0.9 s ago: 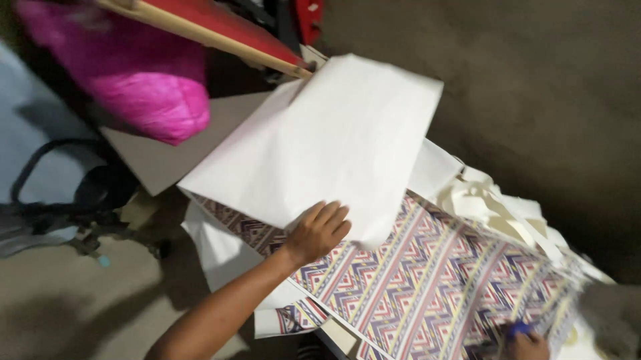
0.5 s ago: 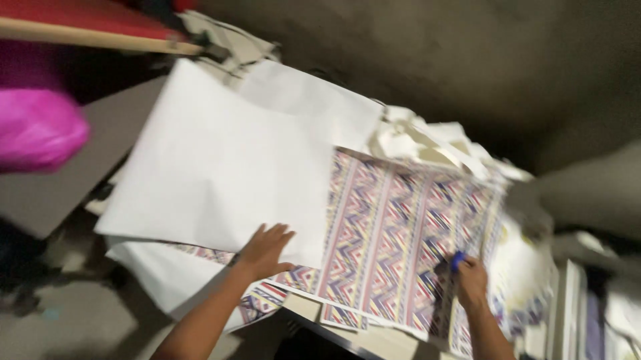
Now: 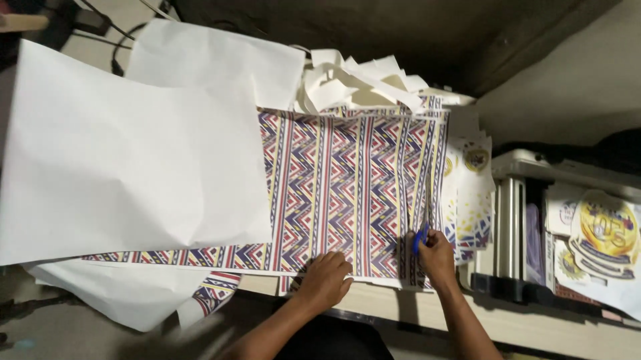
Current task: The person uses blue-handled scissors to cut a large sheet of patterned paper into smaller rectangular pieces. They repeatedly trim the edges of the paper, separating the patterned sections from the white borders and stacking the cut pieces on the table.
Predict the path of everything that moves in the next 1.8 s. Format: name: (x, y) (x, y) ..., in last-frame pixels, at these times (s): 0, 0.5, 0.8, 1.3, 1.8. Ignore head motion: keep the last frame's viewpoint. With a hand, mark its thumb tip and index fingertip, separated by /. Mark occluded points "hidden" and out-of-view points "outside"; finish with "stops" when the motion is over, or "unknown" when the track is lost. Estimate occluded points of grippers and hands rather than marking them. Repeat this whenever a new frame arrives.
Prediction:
blue-handled scissors: (425, 228) (383, 331) (375, 330) stops
large zigzag-patterned paper sheet with white back: (252, 183) (258, 186) (258, 187) (259, 189) (263, 191)
left hand: (349, 279)/(348, 268) (347, 287)/(345, 279) (349, 293)/(349, 285) (353, 292)/(354, 283) (351, 282)/(358, 270)
right hand: (412, 237)/(417, 238) (389, 349)/(387, 356) (376, 345)/(376, 357) (374, 339)/(372, 347) (375, 342)/(374, 347)

